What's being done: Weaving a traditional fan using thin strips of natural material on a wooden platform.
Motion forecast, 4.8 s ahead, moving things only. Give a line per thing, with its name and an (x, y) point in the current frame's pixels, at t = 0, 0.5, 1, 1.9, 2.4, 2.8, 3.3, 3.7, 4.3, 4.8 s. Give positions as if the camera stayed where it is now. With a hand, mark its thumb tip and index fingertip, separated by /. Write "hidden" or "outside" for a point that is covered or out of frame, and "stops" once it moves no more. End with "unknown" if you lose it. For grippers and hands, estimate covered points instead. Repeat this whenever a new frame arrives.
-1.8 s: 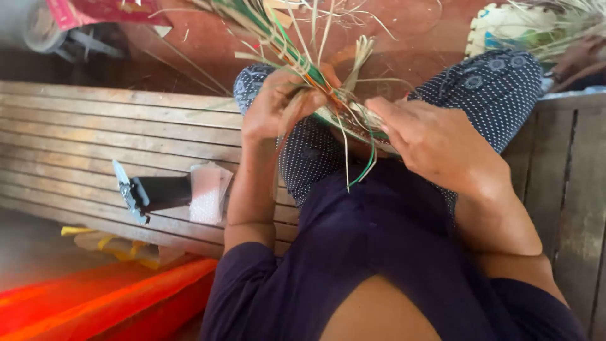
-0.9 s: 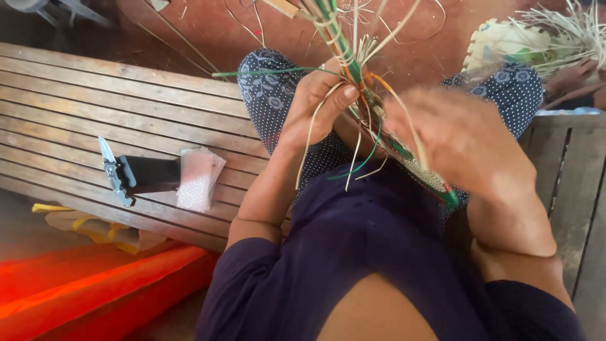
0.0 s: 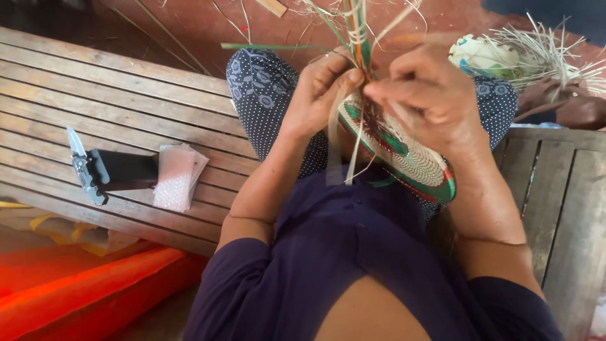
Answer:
woven fan with loose strips: (388, 140) (392, 140) (389, 137) (369, 128) (369, 132) (380, 122) (371, 115) (366, 117) (356, 117) (360, 116)
left hand: (359, 73)/(375, 71) (361, 71)/(370, 74) (362, 76)/(374, 66) (338, 81)/(325, 93) (336, 72)/(336, 65) (337, 45)/(339, 41) (366, 48)/(364, 50) (361, 62)/(361, 59) (362, 47)/(360, 58) (368, 50)/(342, 64)
right hand: (374, 89)/(368, 89) (366, 86)/(367, 96) (371, 73)/(361, 72) (333, 74)/(339, 57) (344, 101)/(331, 96) (348, 51)/(329, 31) (381, 67)/(377, 68) (372, 77)/(366, 85) (366, 61)/(366, 21) (371, 76)/(357, 75)

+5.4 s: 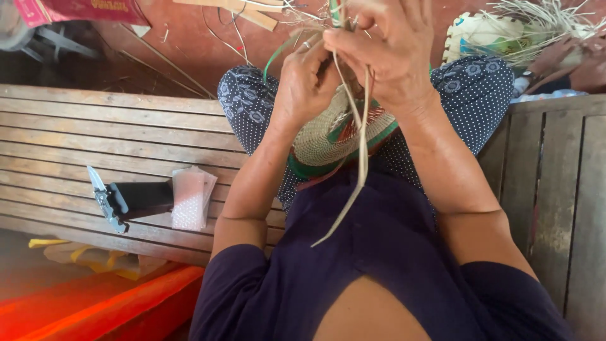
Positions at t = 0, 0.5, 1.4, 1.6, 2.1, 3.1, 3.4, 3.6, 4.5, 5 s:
woven fan with loose strips: (346, 123) (351, 121) (352, 121) (360, 119) (355, 110) (342, 119) (345, 117) (344, 118) (349, 120) (325, 113)
left hand: (333, 60)/(331, 69) (341, 59)/(334, 73) (341, 69)/(322, 82) (349, 57)/(338, 71) (333, 42)/(332, 56) (336, 53)/(330, 76) (335, 56)/(331, 79) (331, 57)/(323, 77) (329, 65)/(331, 78) (301, 85)/(312, 81)
right hand: (336, 34)/(325, 36) (339, 67)/(346, 43) (358, 69)/(339, 67) (350, 26)/(325, 25) (350, 65)/(349, 33) (338, 73)/(332, 78) (344, 73)/(344, 60) (337, 64)/(339, 70) (344, 67)/(345, 76) (347, 129)/(343, 119)

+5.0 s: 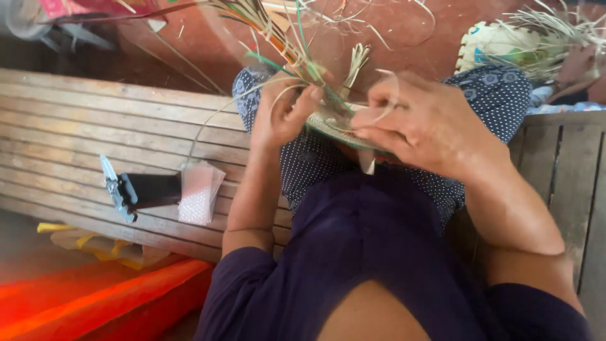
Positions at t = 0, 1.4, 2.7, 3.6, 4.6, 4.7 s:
woven fan with loose strips: (341, 116) (342, 136) (339, 136) (351, 150) (361, 118) (359, 115)
left hand: (319, 86)/(330, 84) (310, 105)/(318, 98) (306, 109)/(311, 117) (301, 112)/(306, 119) (325, 82)/(328, 78) (336, 79)/(356, 71)
right hand: (362, 132)/(359, 123) (332, 111)/(308, 88) (316, 94)/(298, 84) (300, 125)/(299, 121) (364, 79)/(356, 59) (364, 78)/(354, 63)

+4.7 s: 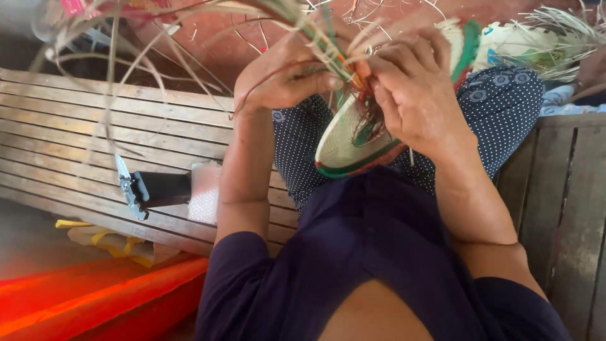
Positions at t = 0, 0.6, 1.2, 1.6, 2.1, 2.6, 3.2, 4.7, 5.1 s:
woven fan with loose strips: (367, 116) (373, 125) (377, 122) (384, 118) (378, 120) (382, 117) (381, 127) (393, 114) (373, 120)
left hand: (344, 80)/(365, 72) (372, 74)/(369, 79) (383, 66)/(380, 84) (385, 66)/(380, 82) (378, 61)/(362, 83) (376, 68)/(360, 86) (374, 76)/(373, 85) (376, 46)/(379, 57) (361, 80)/(358, 75)
right hand: (372, 79)/(363, 64) (378, 102)/(385, 90) (384, 81)/(381, 78) (393, 60)/(403, 48) (380, 79)/(376, 89) (379, 79)/(409, 38) (378, 53)/(378, 55) (392, 76)/(426, 36) (384, 90)/(382, 97)

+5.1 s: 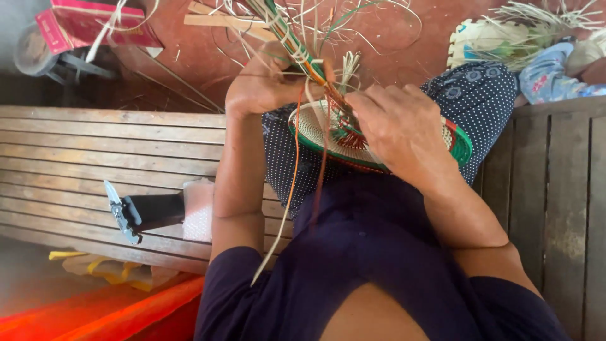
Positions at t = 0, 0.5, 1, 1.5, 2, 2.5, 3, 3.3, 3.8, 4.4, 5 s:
woven fan with loose strips: (350, 128) (341, 130) (342, 132) (346, 133) (346, 137) (349, 137) (349, 134) (343, 134) (333, 145) (340, 144) (340, 144)
left hand: (334, 91)/(331, 86) (322, 77)/(327, 87) (321, 79)/(317, 96) (324, 81)/(337, 76) (322, 82)/(329, 96) (324, 83)/(337, 85) (327, 96)/(328, 103) (308, 103)/(319, 98) (294, 120)/(297, 113) (294, 102)/(309, 87) (297, 99)/(305, 106)
right hand: (358, 98)/(357, 105) (339, 100)/(330, 56) (324, 80)/(322, 75) (335, 90)/(340, 93) (336, 89)/(337, 89) (339, 81)/(338, 91) (325, 77)/(332, 86) (342, 117)/(351, 99) (351, 182)/(340, 164) (323, 115)/(305, 86) (299, 98)/(302, 88)

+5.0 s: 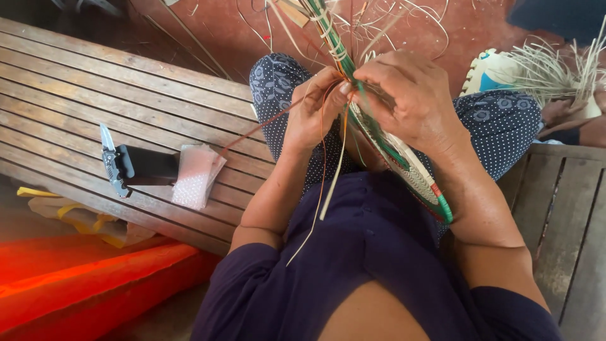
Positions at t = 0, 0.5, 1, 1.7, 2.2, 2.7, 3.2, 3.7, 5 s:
woven fan with loose strips: (381, 140) (389, 142) (387, 144) (387, 147) (389, 147) (406, 147) (411, 147) (410, 147) (422, 144)
left hand: (350, 84)/(353, 93) (358, 89)/(359, 96) (346, 85)/(357, 83) (357, 88)/(357, 90) (365, 83)/(365, 95) (383, 82)/(386, 84) (393, 83)/(394, 91) (394, 78)/(392, 92) (414, 73)/(410, 86)
right hand: (352, 83)/(359, 74) (375, 66)/(365, 74) (387, 119)/(379, 119) (375, 81)/(377, 76) (379, 88)/(378, 84) (386, 89)/(381, 80) (403, 107)/(398, 103) (401, 80)/(406, 82) (421, 75)/(420, 70)

